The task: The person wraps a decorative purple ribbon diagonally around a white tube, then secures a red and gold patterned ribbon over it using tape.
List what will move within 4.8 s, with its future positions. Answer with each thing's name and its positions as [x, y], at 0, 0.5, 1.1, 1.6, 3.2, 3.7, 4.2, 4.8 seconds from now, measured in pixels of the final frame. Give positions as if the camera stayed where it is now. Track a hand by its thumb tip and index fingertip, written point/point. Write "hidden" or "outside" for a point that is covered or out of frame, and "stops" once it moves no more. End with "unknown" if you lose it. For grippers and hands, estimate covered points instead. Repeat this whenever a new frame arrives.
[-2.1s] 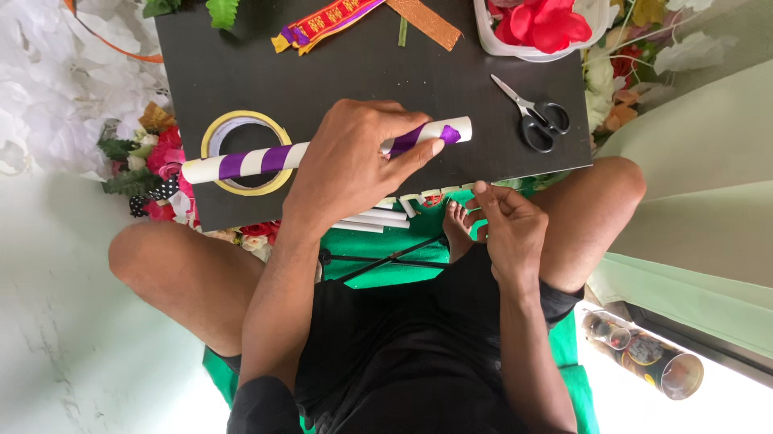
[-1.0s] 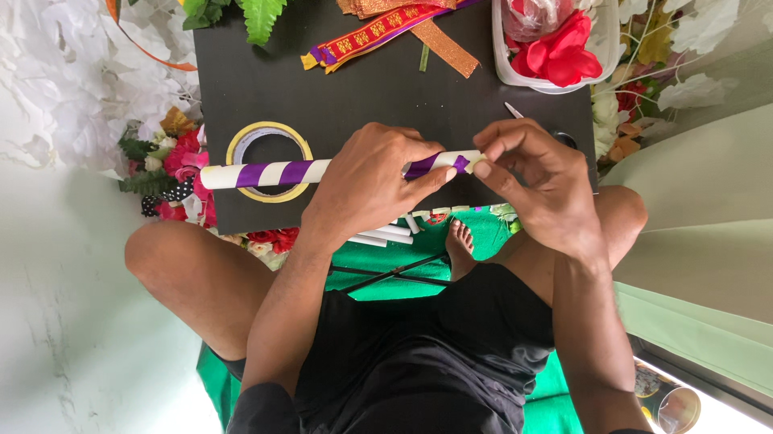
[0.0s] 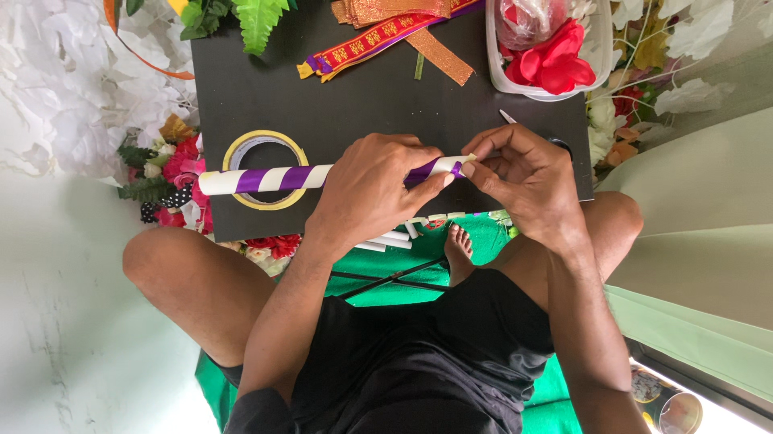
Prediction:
white tube with purple ribbon spiral: [337, 175] [343, 174] [343, 176] [336, 103] [245, 154] [297, 174] [364, 202] [369, 211]
red and gold patterned ribbon: [384, 33] [384, 33] [384, 33] [384, 33] outside [514, 133] [654, 429] [431, 178]
small piece of masking tape: [465, 159] [473, 172] [470, 179] [482, 162] [323, 291] [311, 323] [326, 334] hidden
left hand: [448, 180]/[442, 160] [450, 182]/[449, 159] [444, 195]/[451, 173] [451, 150]/[426, 134] [161, 33]/[229, 89] [248, 46]/[311, 128] [375, 82]/[404, 152] [391, 114]/[406, 180]
right hand: [462, 170]/[472, 157] [476, 161]/[462, 160] [468, 193]/[464, 171] [490, 143]/[485, 154] outside unknown

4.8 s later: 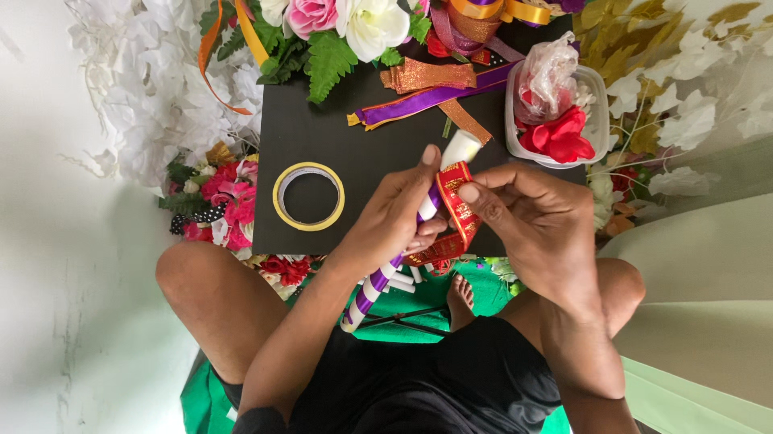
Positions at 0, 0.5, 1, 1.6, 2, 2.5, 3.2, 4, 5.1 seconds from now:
white tube with purple ribbon spiral: [407, 231] [416, 224] [418, 226] [419, 224] [417, 224] [412, 223] [391, 236] [380, 249] [370, 234]
red and gold patterned ribbon: [460, 211] [470, 200] [475, 204] [471, 209] [467, 210] [463, 210] [455, 243] [472, 223] [428, 243]
small piece of masking tape: hidden hidden hidden hidden hidden hidden [468, 257] [518, 232] [463, 189]
left hand: [437, 156]/[439, 211] [451, 167]/[447, 206] [468, 185]/[449, 213] [468, 191]/[453, 199] [466, 192]/[447, 199] [463, 187]/[442, 200] [462, 219]/[427, 225] [464, 234]/[431, 237] [454, 213]/[424, 221]
right hand: [463, 194]/[464, 188] [469, 173]/[473, 181] [474, 178]/[480, 191] [478, 179]/[476, 141] [478, 181]/[475, 147] [483, 182]/[480, 146] [472, 266]/[465, 270] [524, 236]/[531, 234] [464, 199]/[475, 194]

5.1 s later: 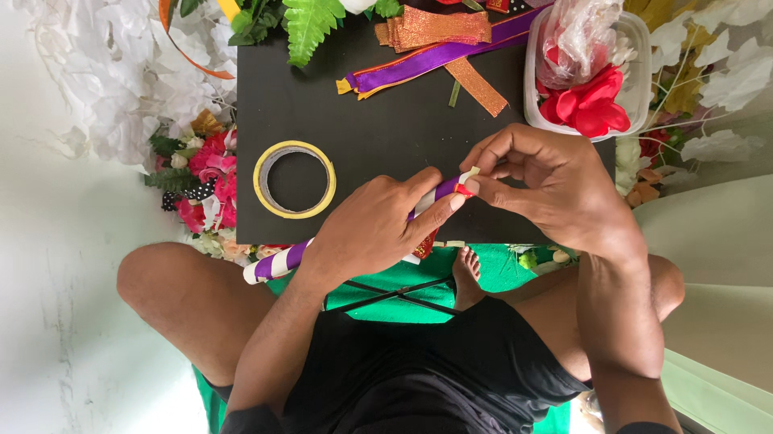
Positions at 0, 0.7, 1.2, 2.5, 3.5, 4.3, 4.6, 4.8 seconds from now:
white tube with purple ribbon spiral: [361, 227] [368, 230] [369, 228] [407, 222] [415, 234] [424, 205] stops
red and gold patterned ribbon: [426, 241] [471, 192] [467, 188] [470, 200] [491, 214] [487, 195] [491, 190] [495, 192]
small piece of masking tape: [469, 175] [481, 175] [479, 171] [457, 120] [470, 129] [470, 102] [466, 92] [467, 90]
left hand: [458, 205]/[424, 210] [466, 206]/[435, 196] [465, 202]/[431, 198] [436, 139]/[455, 183] [438, 129]/[443, 204] [444, 129]/[448, 199] [439, 114]/[447, 187] [439, 115]/[446, 188]
right hand: [470, 187]/[483, 181] [476, 176]/[489, 185] [486, 171]/[478, 179] [451, 167]/[457, 181] [450, 172]/[449, 161] [454, 145]/[447, 153] [466, 147]/[466, 159] [466, 145]/[468, 160]

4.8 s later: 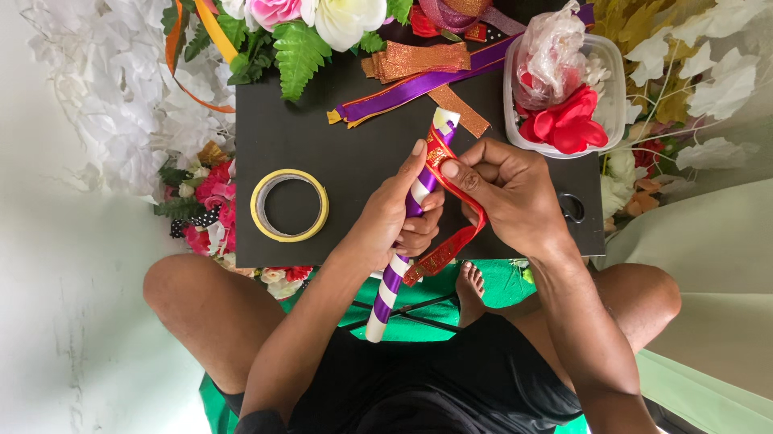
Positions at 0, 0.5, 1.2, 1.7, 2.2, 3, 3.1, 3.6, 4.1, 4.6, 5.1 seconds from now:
white tube with purple ribbon spiral: [411, 224] [411, 227] [421, 216] [414, 214] [414, 220] [419, 210] [417, 209] [417, 211] [418, 215] [424, 212] [416, 201]
small piece of masking tape: [441, 118] [440, 118] hidden hidden hidden hidden hidden [460, 105] [461, 107] [463, 106] [451, 96]
left hand: [416, 141]/[428, 208] [412, 141]/[423, 209] [431, 149]/[447, 211] [416, 140]/[429, 206] [413, 141]/[425, 210] [430, 152]/[441, 214] [429, 151]/[437, 211] [419, 142]/[430, 206] [417, 148]/[429, 212] [429, 143]/[449, 209] [417, 141]/[429, 206]

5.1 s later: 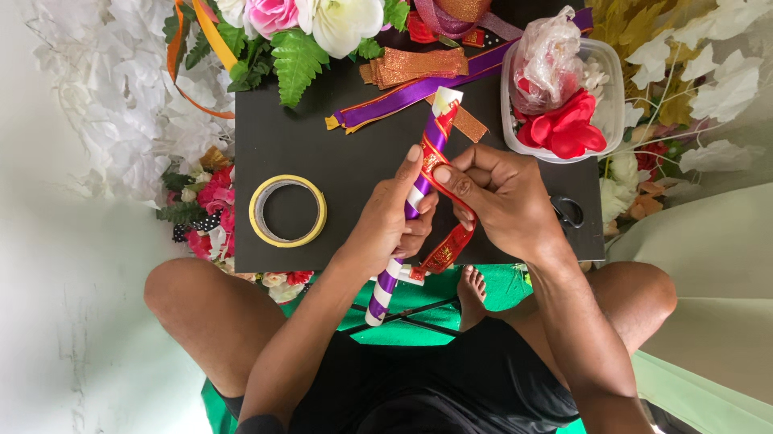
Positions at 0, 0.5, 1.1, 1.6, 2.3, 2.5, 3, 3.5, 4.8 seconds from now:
white tube with purple ribbon spiral: [412, 206] [412, 209] [420, 217] [423, 203] [418, 202] [420, 206] [429, 201] [417, 194] [426, 196]
small piece of masking tape: [446, 101] [442, 98] [451, 101] [455, 97] [461, 89] [462, 93] [468, 91] [451, 78] [461, 83]
left hand: [412, 147]/[425, 211] [409, 147]/[422, 211] [411, 153]/[425, 221] [423, 157]/[439, 219] [408, 148]/[422, 217] [409, 151]/[422, 218] [423, 149]/[452, 211] [411, 149]/[425, 211] [429, 162]/[436, 222]

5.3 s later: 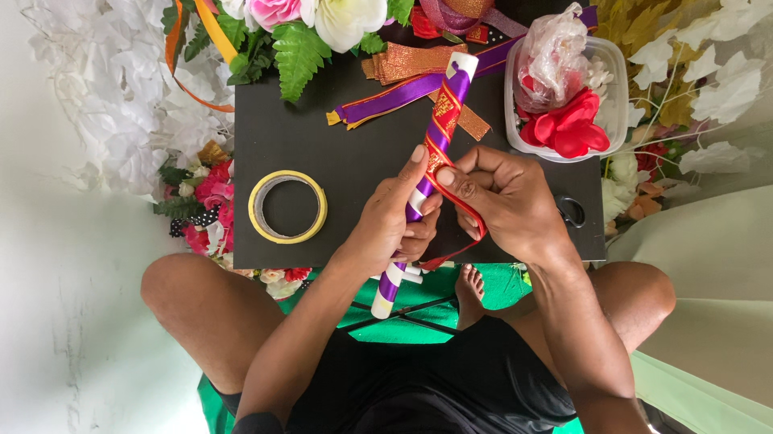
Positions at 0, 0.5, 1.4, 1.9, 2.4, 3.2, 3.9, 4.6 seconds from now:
white tube with purple ribbon spiral: [423, 186] [424, 190] [432, 178] [427, 178] [429, 183] [427, 166] [429, 174] [443, 167]
left hand: [416, 146]/[427, 213] [414, 146]/[424, 215] [431, 156]/[439, 215] [414, 148]/[427, 209] [414, 149]/[425, 215] [418, 145]/[428, 209] [412, 146]/[422, 212] [431, 147]/[450, 215]
right hand: [443, 174]/[443, 186] [441, 178]/[446, 192] [446, 168]/[439, 177] [442, 174]/[444, 189] [442, 177]/[436, 172] [443, 176]/[440, 187] [440, 178]/[442, 194] [448, 171]/[440, 179]

